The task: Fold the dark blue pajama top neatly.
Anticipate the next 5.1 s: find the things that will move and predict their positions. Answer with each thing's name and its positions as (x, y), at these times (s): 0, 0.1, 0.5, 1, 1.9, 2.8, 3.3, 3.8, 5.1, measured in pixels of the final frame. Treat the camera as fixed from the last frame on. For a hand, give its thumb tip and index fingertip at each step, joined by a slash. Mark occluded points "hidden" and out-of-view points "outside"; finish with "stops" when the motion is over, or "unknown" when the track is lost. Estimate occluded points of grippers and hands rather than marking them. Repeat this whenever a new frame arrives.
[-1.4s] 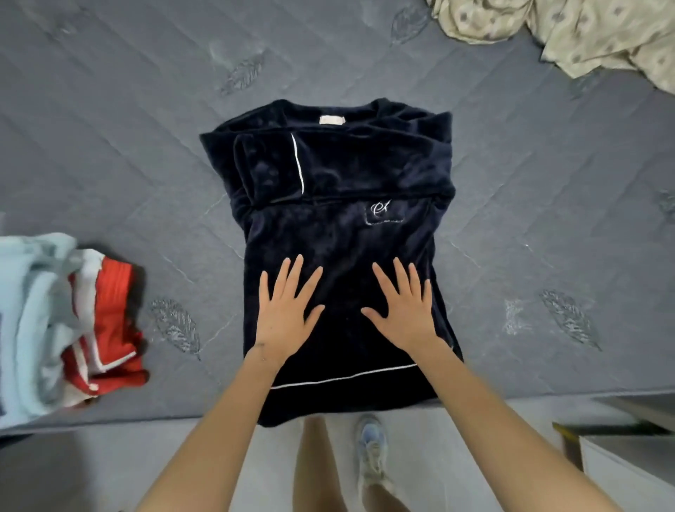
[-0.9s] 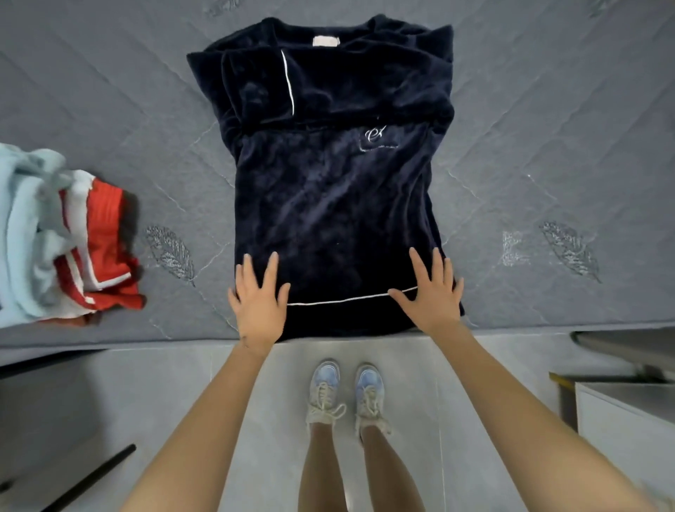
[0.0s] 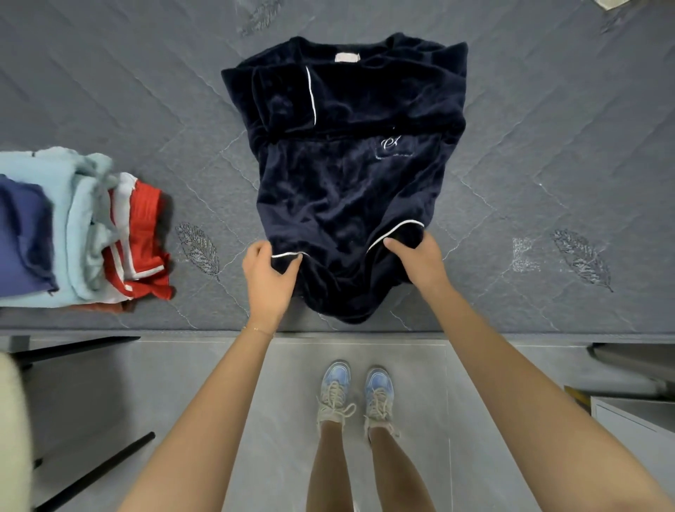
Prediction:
dark blue pajama top: (348, 177) (347, 179) (350, 184) (350, 187) (347, 190) (351, 181) (347, 125) (344, 104) (338, 117)
left hand: (298, 256)/(289, 249) (293, 244)/(284, 240) (276, 263)/(298, 276) (317, 292)/(288, 278) (221, 302)/(217, 287) (292, 245)/(268, 231) (258, 85)/(242, 102) (211, 13)/(218, 17) (361, 99)/(358, 78)
right hand: (385, 240)/(400, 230) (389, 232)/(405, 226) (417, 260)/(435, 272) (445, 284)/(434, 307) (454, 299)/(458, 293) (399, 248)/(409, 240) (434, 77)/(437, 100) outside/(459, 14) (431, 54)/(437, 67)

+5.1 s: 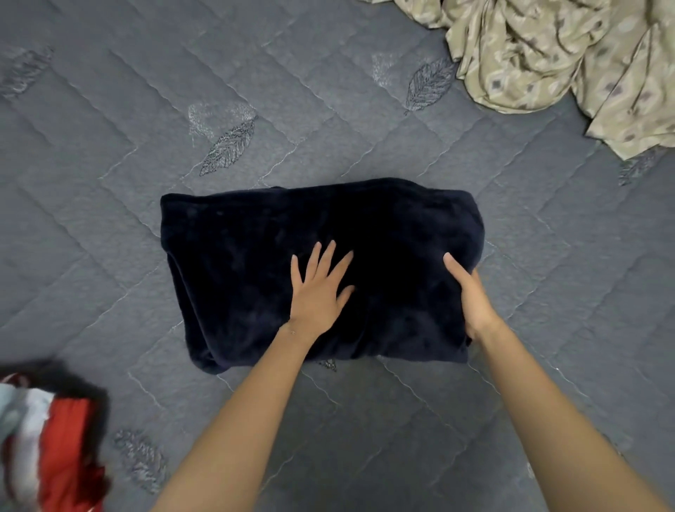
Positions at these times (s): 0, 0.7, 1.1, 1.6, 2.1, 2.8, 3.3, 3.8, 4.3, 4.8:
dark blue pajama top: (322, 272) (226, 275) (231, 283) (235, 286) (262, 361) (255, 364) (243, 403) outside outside (176, 494)
left hand: (351, 282)/(348, 250) (130, 257)/(170, 254) (197, 323)/(172, 291) (190, 321)/(193, 308) (206, 364)/(207, 331) (191, 390)/(185, 367) (172, 434)/(188, 398) outside outside/(34, 495) (95, 503)/(95, 473)
right hand: (441, 255)/(444, 246) (234, 281)/(219, 262) (232, 306)/(220, 273) (266, 273)/(297, 253) (306, 413)/(310, 387) (286, 364)/(342, 300) (288, 396)/(301, 367) outside/(257, 464) outside/(220, 487) outside/(259, 471)

